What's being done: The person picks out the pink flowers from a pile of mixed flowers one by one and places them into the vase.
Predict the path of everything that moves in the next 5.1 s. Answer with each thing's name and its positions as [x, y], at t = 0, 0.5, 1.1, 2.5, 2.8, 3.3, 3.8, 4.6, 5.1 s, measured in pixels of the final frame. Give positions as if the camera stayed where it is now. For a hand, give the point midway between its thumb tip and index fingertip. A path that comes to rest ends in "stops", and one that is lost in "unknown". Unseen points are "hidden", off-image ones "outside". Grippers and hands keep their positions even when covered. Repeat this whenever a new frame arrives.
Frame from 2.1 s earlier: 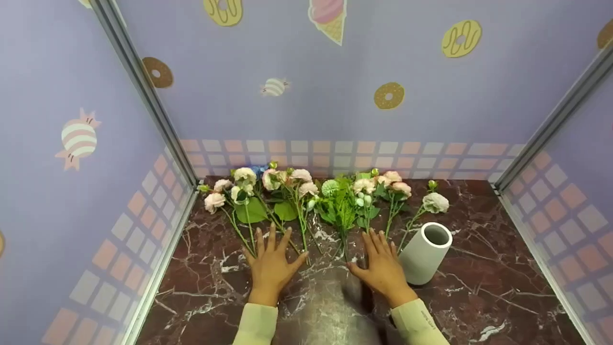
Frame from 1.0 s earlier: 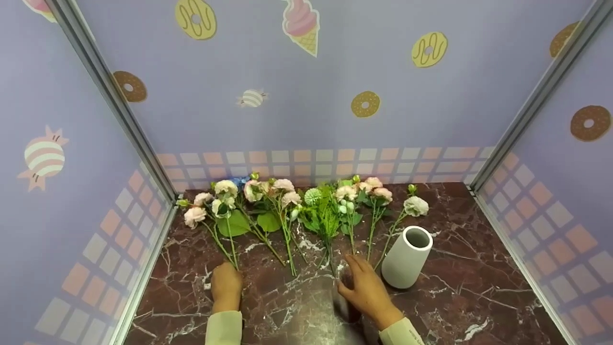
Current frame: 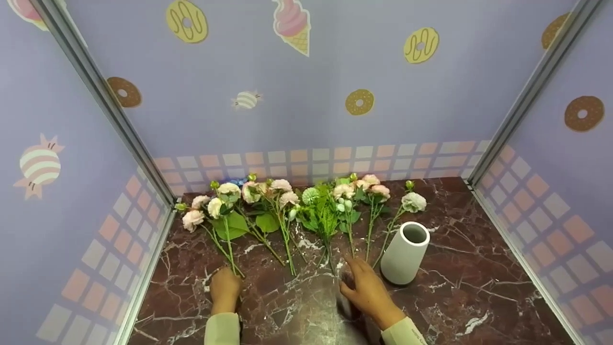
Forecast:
cream-peach flower stem: [225, 218] [225, 219] [226, 219] [241, 217] [244, 216] [256, 214] [269, 214] [287, 213] [300, 217]
left hand: [234, 275] [236, 275] [238, 273] [256, 276] [260, 277] [269, 277] [276, 281] [289, 283] [296, 288]

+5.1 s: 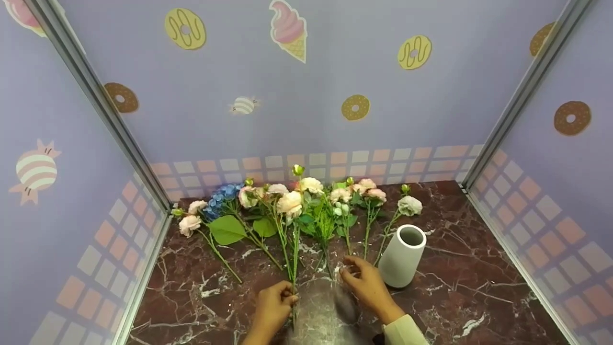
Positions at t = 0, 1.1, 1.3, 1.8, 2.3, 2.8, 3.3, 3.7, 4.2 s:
cream-peach flower stem: [298, 220] [321, 224] [325, 224] [331, 226] [342, 229] [352, 234] [356, 237] [399, 214] [486, 160]
left hand: [294, 293] [306, 300] [308, 300] [313, 301] [317, 304] [321, 309] [329, 307] [321, 298] [316, 300]
right hand: [338, 260] [327, 256] [327, 254] [328, 252] [328, 250] [337, 250] [346, 249] [384, 221] [461, 163]

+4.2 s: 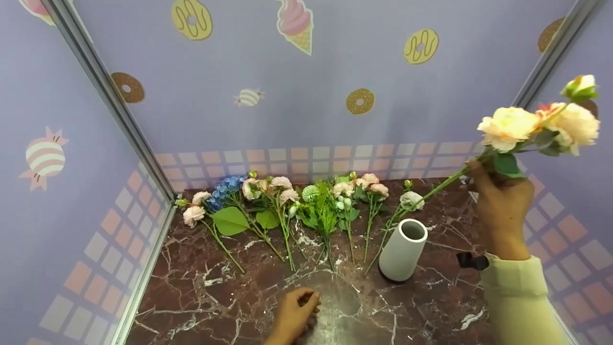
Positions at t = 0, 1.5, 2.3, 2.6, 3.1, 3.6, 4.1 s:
cream-peach flower stem: [490, 155] [454, 182] [442, 195] [440, 198] [437, 204] stops
right hand: [466, 159] [436, 189] [426, 201] [423, 203] [422, 209] [422, 217] [423, 219]

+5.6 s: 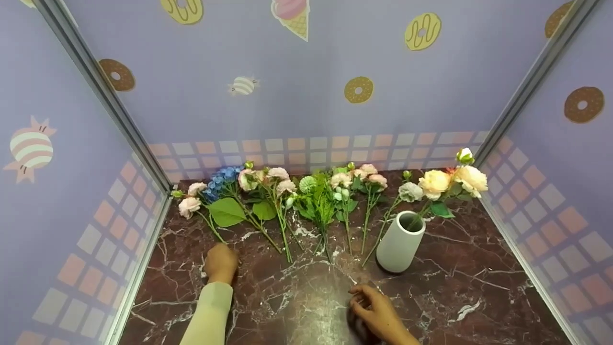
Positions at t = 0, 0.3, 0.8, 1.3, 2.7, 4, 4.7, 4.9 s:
pink flower stem: [205, 218] [205, 218] [206, 216] [205, 217] [206, 210] [220, 211] [233, 213] [236, 214]
left hand: [228, 250] [228, 254] [229, 252] [225, 252] [230, 250] [244, 259] [255, 265] [258, 267]
right hand: [345, 294] [341, 301] [339, 309] [336, 311] [340, 296] [350, 282] [351, 278] [352, 276]

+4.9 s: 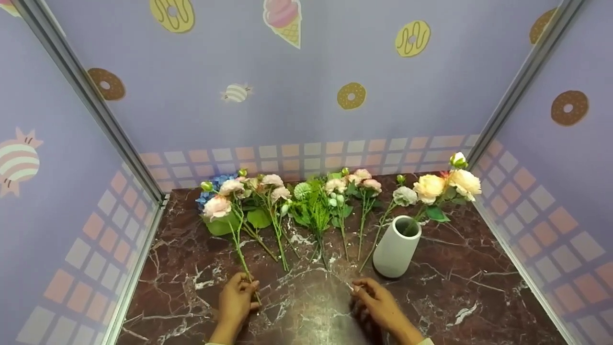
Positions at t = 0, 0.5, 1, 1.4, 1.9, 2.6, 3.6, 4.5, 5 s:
pink flower stem: [231, 223] [236, 225] [242, 227] [249, 228] [258, 229] [269, 232] [293, 236] [313, 238] [319, 240]
left hand: [254, 277] [260, 280] [267, 284] [272, 287] [280, 290] [289, 296] [308, 305] [320, 311] [322, 312]
right hand: [350, 283] [351, 282] [349, 281] [348, 281] [348, 282] [346, 280] [343, 273] [323, 266] [322, 267]

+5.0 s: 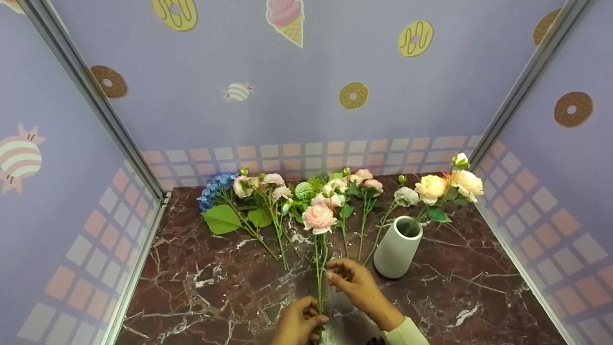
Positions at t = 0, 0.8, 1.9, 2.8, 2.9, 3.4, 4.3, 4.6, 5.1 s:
pink flower stem: [320, 240] [326, 242] [332, 244] [337, 244] [339, 242] [376, 212] [458, 158] [448, 169] [434, 187]
left hand: [322, 311] [326, 316] [329, 320] [331, 320] [332, 319] [328, 310] stops
right hand: [322, 266] [325, 263] [327, 265] [330, 266] [331, 265] [367, 233] [438, 178] [433, 186] [423, 197]

